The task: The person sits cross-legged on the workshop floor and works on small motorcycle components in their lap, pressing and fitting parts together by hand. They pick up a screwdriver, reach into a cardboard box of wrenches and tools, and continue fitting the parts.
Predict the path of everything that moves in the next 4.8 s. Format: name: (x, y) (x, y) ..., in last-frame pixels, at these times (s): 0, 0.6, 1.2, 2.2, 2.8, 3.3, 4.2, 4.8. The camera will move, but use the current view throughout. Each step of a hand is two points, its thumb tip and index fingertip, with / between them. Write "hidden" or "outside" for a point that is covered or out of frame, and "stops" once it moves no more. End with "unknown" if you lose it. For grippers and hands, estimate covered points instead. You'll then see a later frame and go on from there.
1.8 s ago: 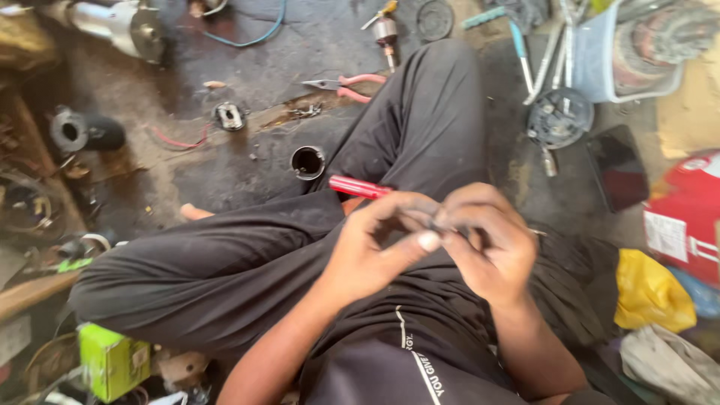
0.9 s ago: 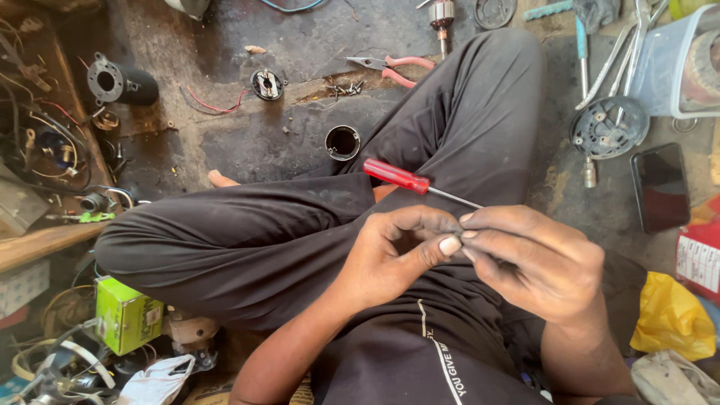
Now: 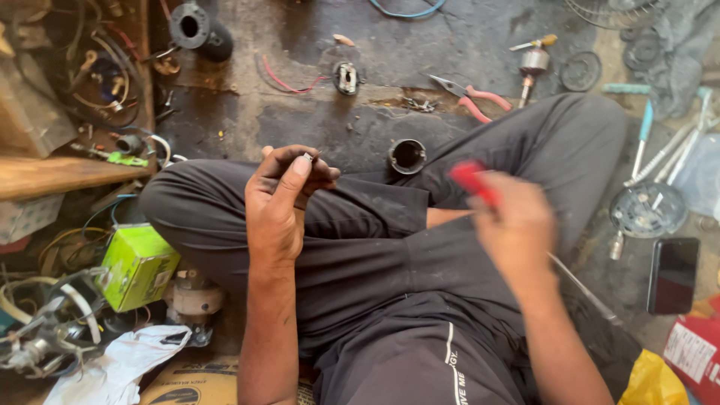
round motor brush cap with red wire: (347, 78) (347, 78) (347, 78) (413, 70) (453, 159) (443, 164) (443, 159) (435, 159)
small carbon brush: (314, 160) (451, 186) (460, 207) (493, 200) (478, 174) (463, 173) stops
left hand: (301, 162)/(313, 155) (431, 181)/(442, 175) (451, 201)/(457, 209) (421, 109)/(403, 56) (449, 194)/(437, 135) (439, 196)/(430, 148) (445, 193)/(436, 140) (440, 193)/(427, 141)
right hand: (477, 201)/(487, 176) (610, 206)/(622, 197) (462, 212)/(462, 190) (507, 212)/(504, 198) (480, 183)/(495, 178) (468, 183)/(479, 176) (460, 183)/(472, 176) (461, 182)/(475, 179)

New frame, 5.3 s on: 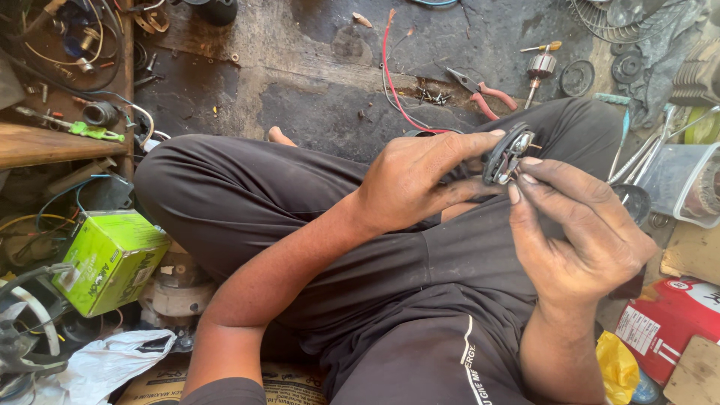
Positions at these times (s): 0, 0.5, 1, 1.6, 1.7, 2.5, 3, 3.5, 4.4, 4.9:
round motor brush cap with red wire: (507, 155) (507, 151) (349, 39) (346, 69) (347, 71) (371, 51) stops
black cylindrical motor housing: (424, 147) (424, 147) (424, 147) (424, 147) (424, 147) (427, 103) (467, 12) hidden hidden hidden
left hand: (492, 193)/(498, 133) (489, 186)/(497, 128) (351, 58)/(328, 19) (335, 85)/(301, 34) (334, 92)/(306, 42) (397, 113)/(400, 78) (451, 34)/outside (438, 191)/(424, 158) (276, 386)/outside outside
right hand: (516, 184)/(531, 181) (512, 181)/(526, 181) (516, 130)/(515, 122) (459, 175)/(456, 169) (460, 224)/(459, 219) (423, 304)/(416, 291) (457, 192)/(454, 187) (481, 135)/(477, 129) (457, 87)/(459, 70) (474, 81)/(477, 67)

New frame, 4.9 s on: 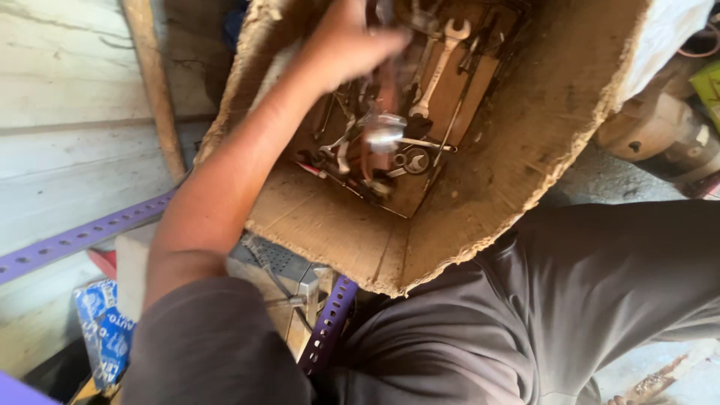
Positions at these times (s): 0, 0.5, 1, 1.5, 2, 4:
long metal tool with loop end: (385, 96) (492, 51) hidden hidden hidden hidden
left hand: (398, 38)/(393, 31) (347, 33)/(336, 28) (358, 85)/(346, 13) (610, 277)/(583, 250) outside (545, 385)/(534, 390)
right hand: (595, 376)/(607, 382) (598, 364)/(606, 370) outside outside outside outside

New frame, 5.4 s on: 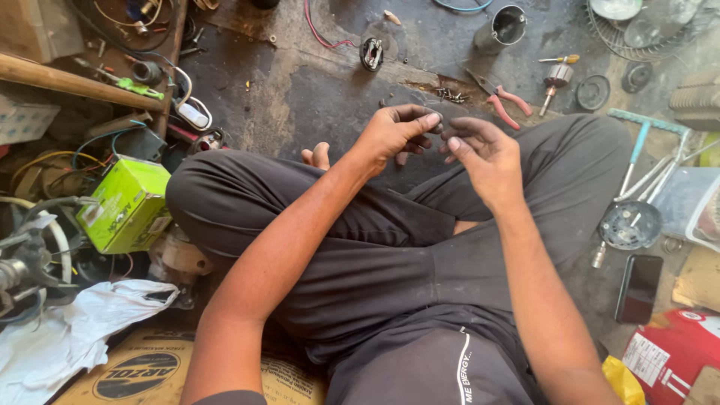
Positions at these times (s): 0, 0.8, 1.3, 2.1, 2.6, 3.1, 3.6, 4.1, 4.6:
small carbon brush: (442, 126) (450, 126) (482, 133) hidden hidden hidden hidden hidden hidden
small dark piece of sandpaper: (403, 156) (403, 156) (405, 161) (409, 133) stops
left hand: (431, 119)/(433, 120) (432, 111)/(437, 111) (407, 149)/(406, 129) (410, 121)/(413, 102) (402, 145)/(414, 112) stops
right hand: (453, 141)/(454, 124) (462, 133)/(461, 118) (493, 140)/(489, 119) (418, 130)/(421, 122) (416, 129)/(416, 122) (412, 132)/(413, 129) (420, 142)/(415, 127) (412, 130)/(419, 128) (424, 141)/(420, 129)

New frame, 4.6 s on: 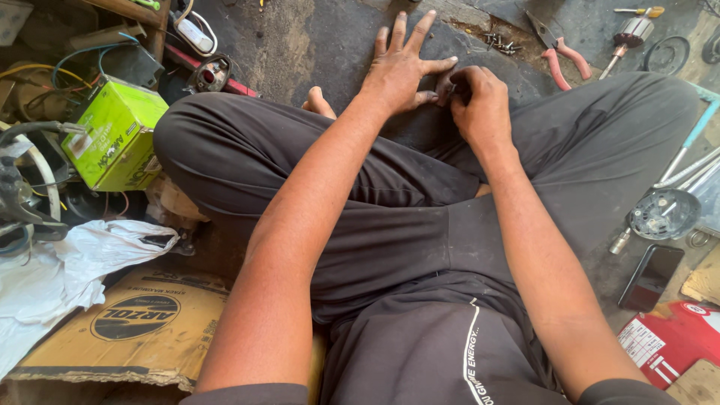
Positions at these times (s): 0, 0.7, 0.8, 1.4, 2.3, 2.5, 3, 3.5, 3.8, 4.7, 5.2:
small dark piece of sandpaper: (444, 85) (444, 85) (444, 85) (444, 85) (444, 85) (444, 85) (444, 85) (444, 85) (444, 85) (444, 85) (444, 69)
left hand: (431, 100)/(454, 60) (432, 99)/(454, 59) (431, 101)/(454, 60) (431, 102)/(454, 61) (429, 102)/(452, 63) (429, 99)/(453, 60) (429, 103)/(452, 63) (429, 102)/(452, 62) (428, 103)/(451, 63) (429, 102)/(452, 62) (442, 82)/(439, 58)
right hand: (458, 94)/(456, 79) (448, 89)/(449, 82) (447, 91)/(447, 86) (450, 89)/(449, 86) (450, 90)/(448, 85) (448, 93)/(447, 90) (450, 89)/(448, 87) (449, 91)/(449, 89) (449, 91)/(448, 90) (449, 91)/(448, 91) (447, 98)/(448, 95)

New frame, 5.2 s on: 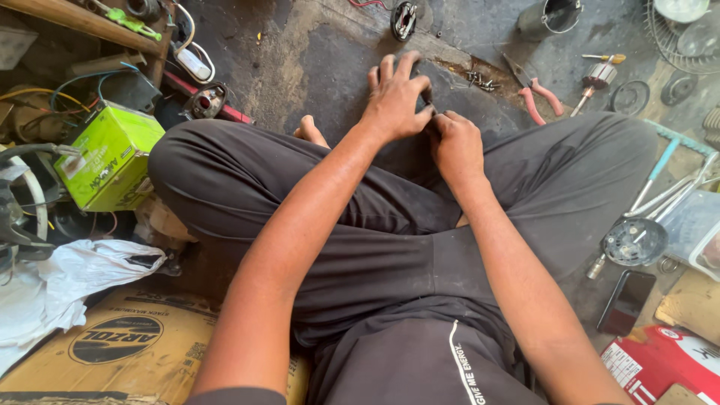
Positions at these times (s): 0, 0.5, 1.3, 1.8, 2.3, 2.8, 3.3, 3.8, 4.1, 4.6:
left hand: (428, 114)/(425, 91) (434, 106)/(442, 96) (419, 115)/(434, 94) (412, 123)/(432, 95) (412, 114)/(433, 91) (411, 117)/(433, 95) (410, 113)/(432, 92) stops

